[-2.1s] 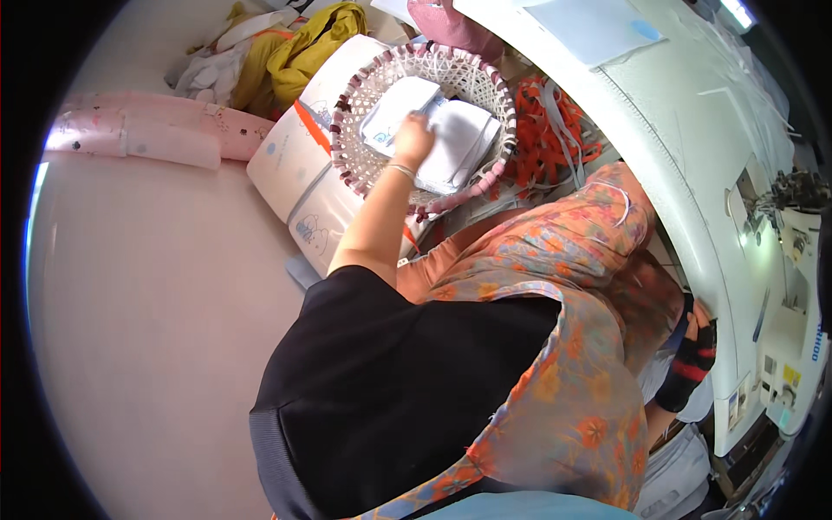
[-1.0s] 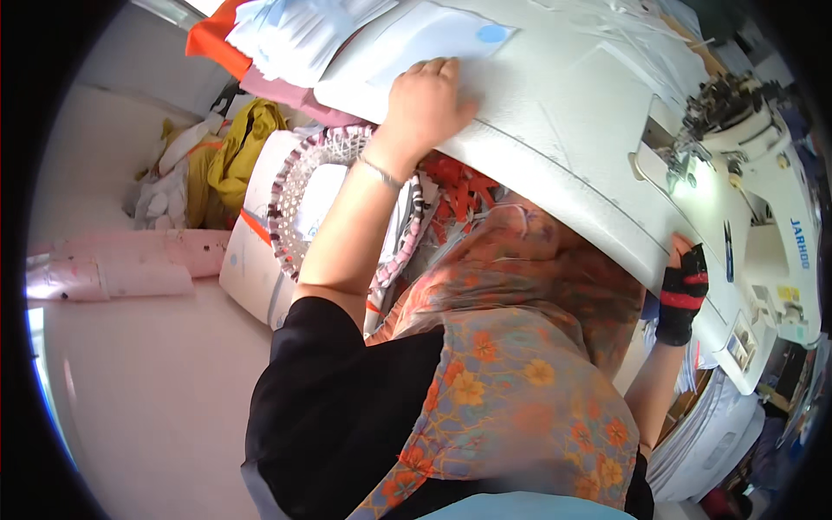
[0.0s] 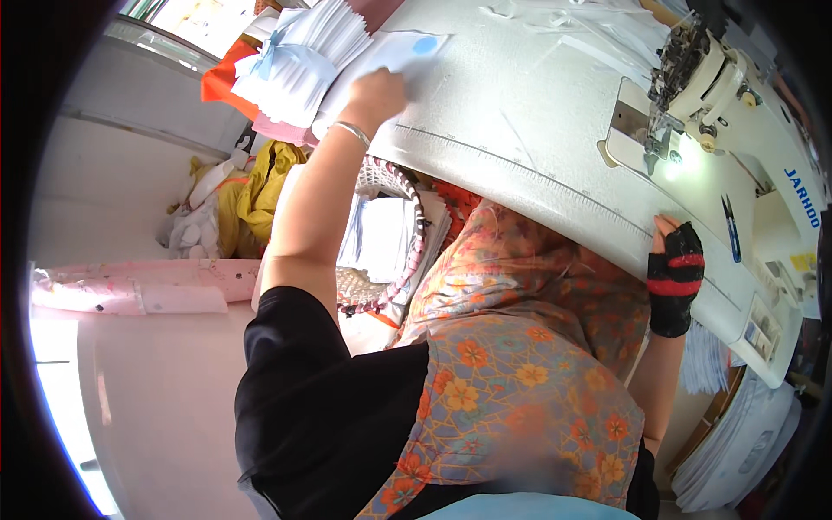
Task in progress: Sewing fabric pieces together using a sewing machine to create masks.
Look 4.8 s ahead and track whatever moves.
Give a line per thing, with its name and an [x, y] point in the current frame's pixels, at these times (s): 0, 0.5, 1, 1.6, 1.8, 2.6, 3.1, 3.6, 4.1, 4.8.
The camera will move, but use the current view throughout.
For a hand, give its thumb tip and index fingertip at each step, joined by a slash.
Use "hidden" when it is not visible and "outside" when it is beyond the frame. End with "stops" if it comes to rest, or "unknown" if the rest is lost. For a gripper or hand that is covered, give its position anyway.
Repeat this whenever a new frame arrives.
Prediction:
white fabric mask piece with blue dot: [387, 65] [409, 33] [539, 164] [538, 170] [539, 172] [542, 175] [544, 177] [557, 191] [565, 180] [572, 159]
left hand: [393, 83]/[390, 79] [423, 63]/[434, 46] [603, 179]/[591, 163] [614, 127]/[611, 122] [609, 126]/[615, 122] [611, 128]/[618, 110] [608, 136]/[618, 121] [629, 168]/[640, 148] [633, 151]/[640, 132] [617, 209]/[636, 189]
right hand: [659, 234]/[659, 219] [657, 234]/[658, 222] [618, 217]/[617, 193] [617, 211]/[619, 185] [618, 212]/[620, 183] [622, 196]/[629, 181] [610, 189]/[611, 182] [650, 179]/[648, 165] [651, 194]/[642, 172] [646, 191]/[642, 167]

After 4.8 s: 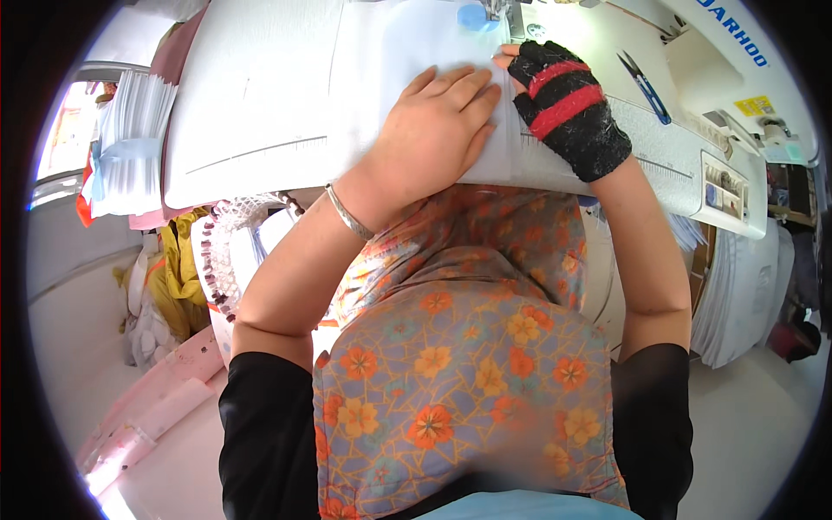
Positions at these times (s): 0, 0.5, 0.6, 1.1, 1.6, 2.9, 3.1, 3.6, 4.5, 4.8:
white fabric mask piece with blue dot: [429, 84] [428, 39] [428, 36] outside outside [399, 67] [400, 45] [392, 20] [434, 103] [465, 114]
left hand: [484, 121]/[498, 88] [468, 100]/[493, 73] [463, 95]/[494, 70] [453, 47]/[483, 31] [456, 40]/[483, 24] [461, 73]/[488, 50] [454, 62]/[484, 43] [455, 37]/[483, 21] [460, 53]/[486, 27] [486, 77]/[491, 30]

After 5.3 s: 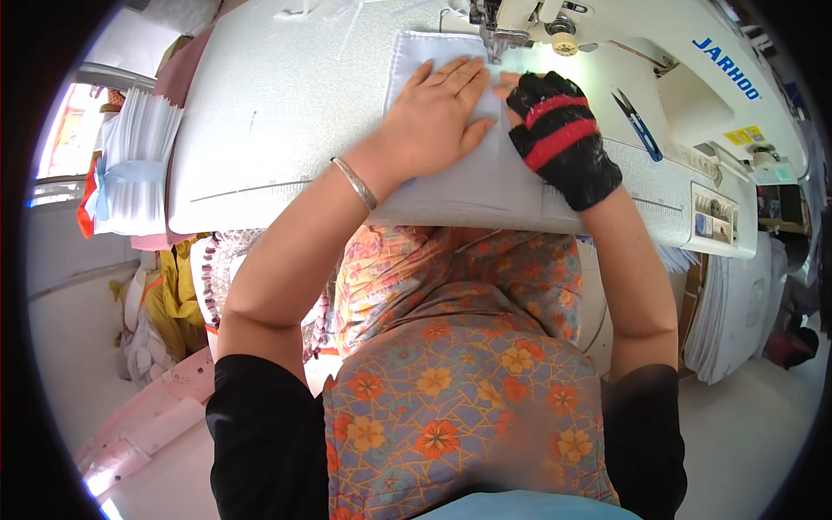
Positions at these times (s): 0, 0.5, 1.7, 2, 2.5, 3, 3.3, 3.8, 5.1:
white fabric mask piece with blue dot: [462, 136] [446, 72] [410, 61] [409, 58] [405, 28] [408, 24] [411, 23] [408, 19] [199, 282]
left hand: [481, 117]/[484, 70] [473, 105]/[490, 83] [476, 116]/[488, 88] [481, 118]/[488, 89] [463, 79]/[480, 61] [403, 62]/[415, 36] [404, 59]/[416, 36] [408, 56]/[415, 35] [216, 312]/[209, 300]
right hand: [514, 119]/[501, 93] [508, 124]/[502, 103] [511, 113]/[504, 90] [518, 112]/[506, 90] [510, 113]/[504, 91] [523, 104]/[510, 91] [524, 103]/[510, 90] [523, 102]/[515, 91] [542, 86]/[531, 80]

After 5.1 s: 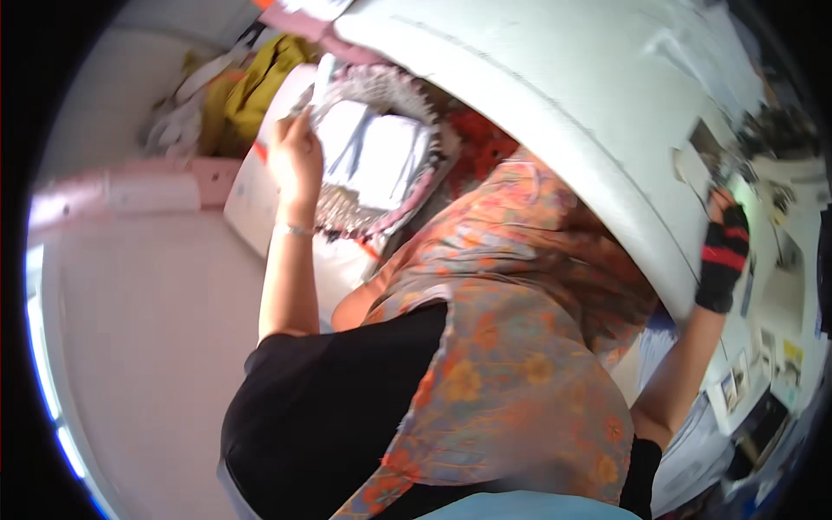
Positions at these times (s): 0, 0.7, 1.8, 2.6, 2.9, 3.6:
white fabric mask piece with blue dot: [316, 91] [383, 148] hidden [384, 162] stops
pile of white fabric trimmings: [709, 52] [709, 52] [709, 25] outside stops
left hand: [310, 131]/[312, 114] [407, 151]/[403, 130] [727, 46]/[741, 34] outside outside outside
right hand: [718, 203]/[714, 191] [724, 211]/[717, 197] [766, 175]/[767, 170] [736, 290]/[742, 276] [727, 301]/[732, 288] outside

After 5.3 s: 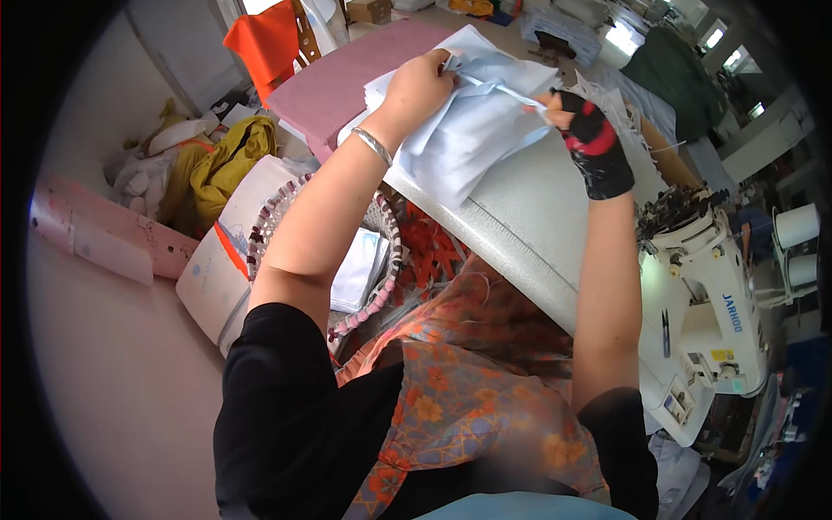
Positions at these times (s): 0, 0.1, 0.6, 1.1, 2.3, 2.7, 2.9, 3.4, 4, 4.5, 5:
light blue fabric tie strip: [501, 88] [504, 104] [479, 98] [477, 73] [495, 57] [496, 88] [413, 87] [456, 203] stops
left hand: [454, 76]/[448, 62] [459, 80]/[455, 63] [446, 74]/[457, 60] [458, 81]/[460, 56] [446, 89]/[466, 72] [447, 70]/[460, 63] [353, 107]/[366, 93] [349, 175]/[324, 147] [417, 207]/[409, 187] [415, 193]/[406, 178] [397, 161]/[396, 145]
right hand: [544, 122]/[540, 127] [583, 142]/[567, 122] [581, 86]/[567, 67] [477, 74]/[489, 71] [567, 55]/[568, 53] [615, 104]/[616, 101] [606, 148]/[601, 146] [532, 219]/[535, 209] [548, 174]/[558, 145] [547, 134]/[546, 112] [546, 148]/[544, 138]

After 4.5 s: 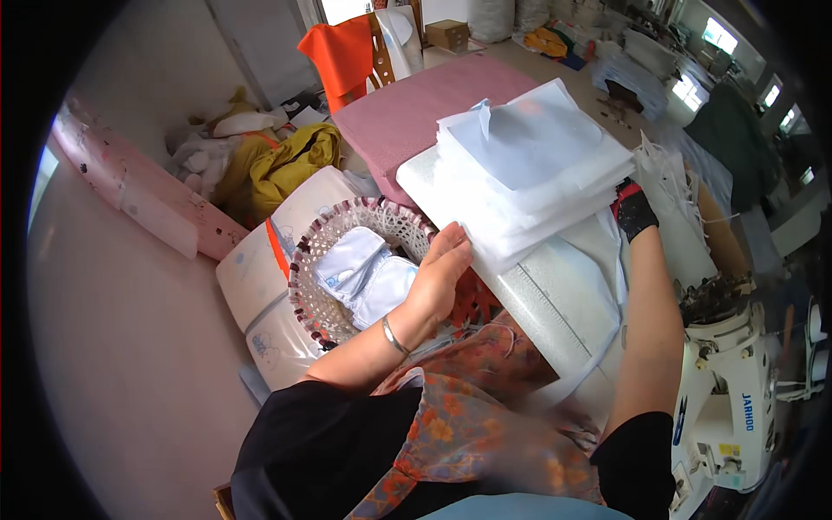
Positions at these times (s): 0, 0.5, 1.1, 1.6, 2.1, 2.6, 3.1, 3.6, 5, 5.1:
stack of white fabric pieces: [530, 175] [522, 171] [553, 172] [552, 173] [550, 174] [552, 165] [552, 159] [555, 158] [556, 165] [556, 165]
light blue fabric tie strip: [591, 279] [591, 279] [591, 279] [591, 279] [591, 279] [591, 279] [526, 273] [533, 249] [472, 248] [470, 247]
left hand: [463, 244]/[458, 224] [451, 207]/[454, 189] [477, 146]/[487, 143] [451, 178]/[452, 163] [489, 164]/[500, 169] [508, 135]/[520, 139] [485, 205]/[475, 183] [517, 268]/[521, 241] [435, 264]/[459, 244] [433, 265]/[457, 247]
right hand: [605, 197]/[607, 174] [602, 211]/[602, 200] [592, 245]/[597, 234] [638, 211]/[631, 208] [607, 192]/[595, 180] [597, 203]/[584, 197] [598, 206]/[587, 200] [593, 202]/[582, 198] [492, 235]/[498, 218] [489, 235]/[496, 217]

